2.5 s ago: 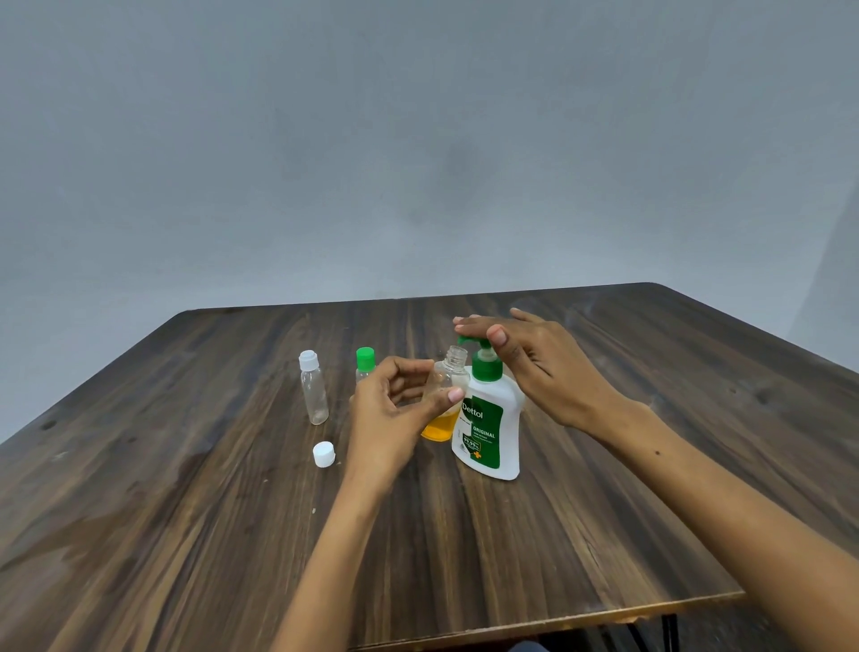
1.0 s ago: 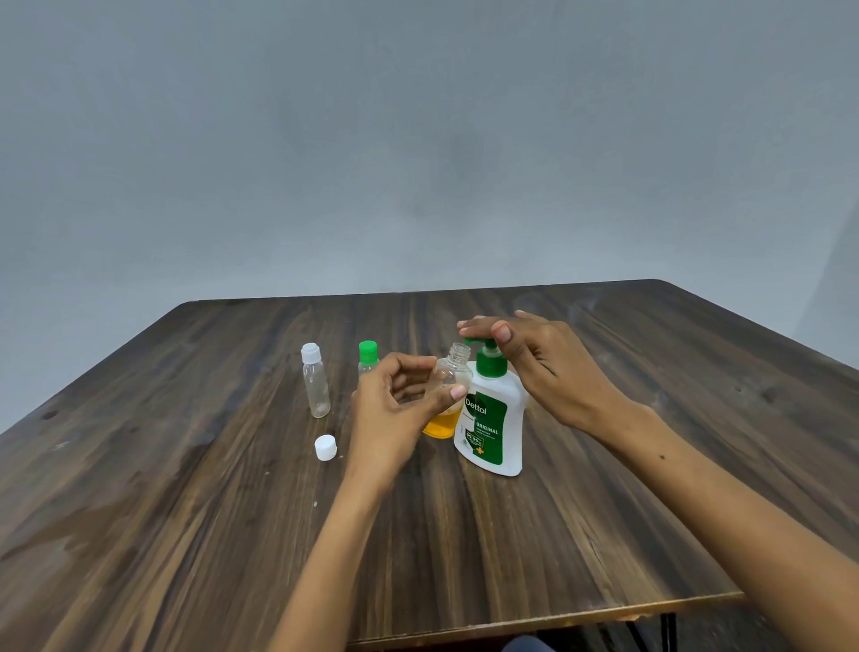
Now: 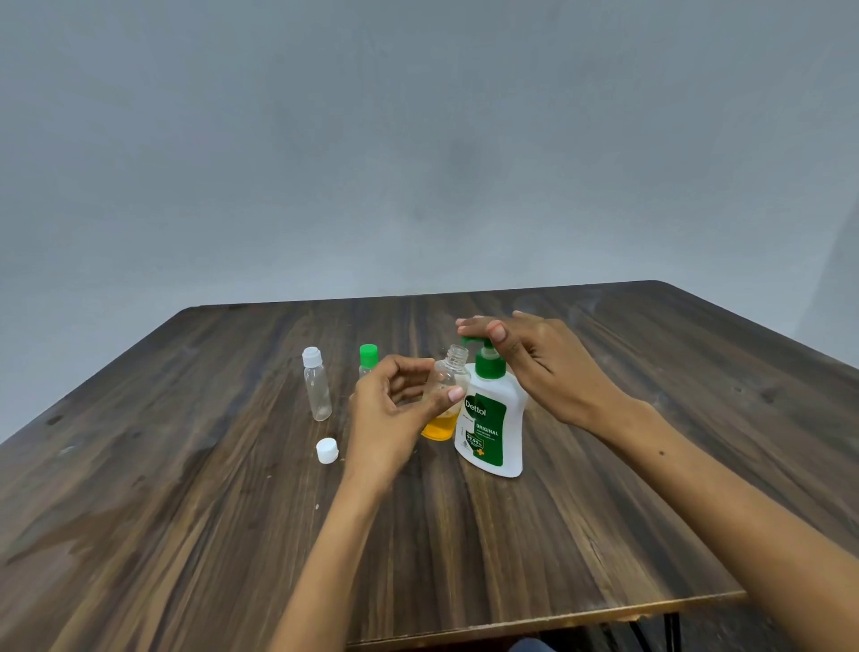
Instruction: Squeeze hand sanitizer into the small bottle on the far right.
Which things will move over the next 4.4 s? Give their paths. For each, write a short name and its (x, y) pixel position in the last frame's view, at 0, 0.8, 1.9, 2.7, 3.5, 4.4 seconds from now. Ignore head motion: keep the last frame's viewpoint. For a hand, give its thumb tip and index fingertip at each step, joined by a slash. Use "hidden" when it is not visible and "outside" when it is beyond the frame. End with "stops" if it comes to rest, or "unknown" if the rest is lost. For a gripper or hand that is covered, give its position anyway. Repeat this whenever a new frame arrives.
right hand: (497, 316)/(455, 325) (490, 332)/(459, 326) (498, 317)/(456, 331) stops

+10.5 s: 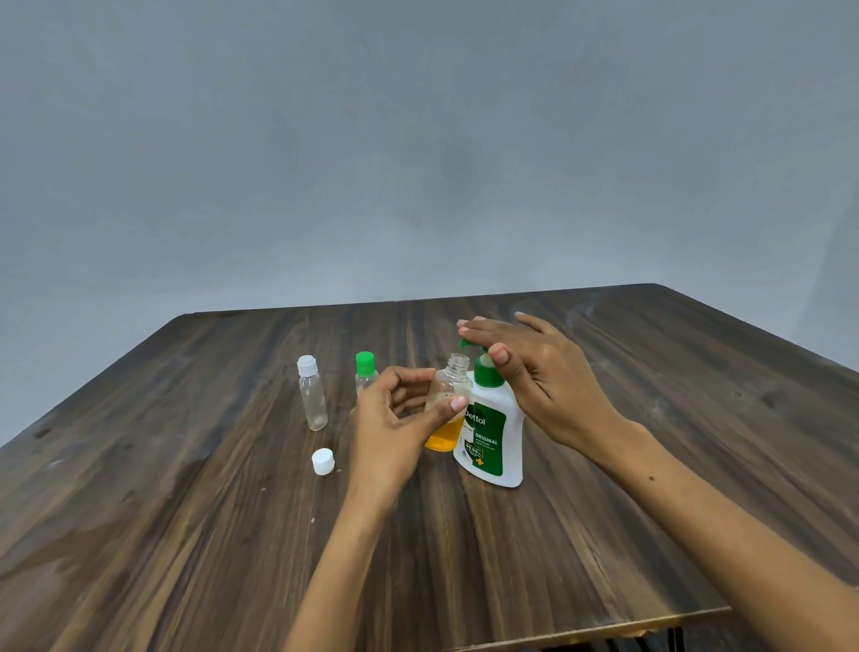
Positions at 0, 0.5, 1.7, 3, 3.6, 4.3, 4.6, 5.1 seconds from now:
right hand: (499, 333)/(461, 328) (489, 347)/(460, 332) (500, 333)/(462, 335) (497, 335)/(459, 336) (499, 335)/(460, 336) (499, 338)/(461, 340) (492, 345)/(463, 329) (486, 352)/(465, 327)

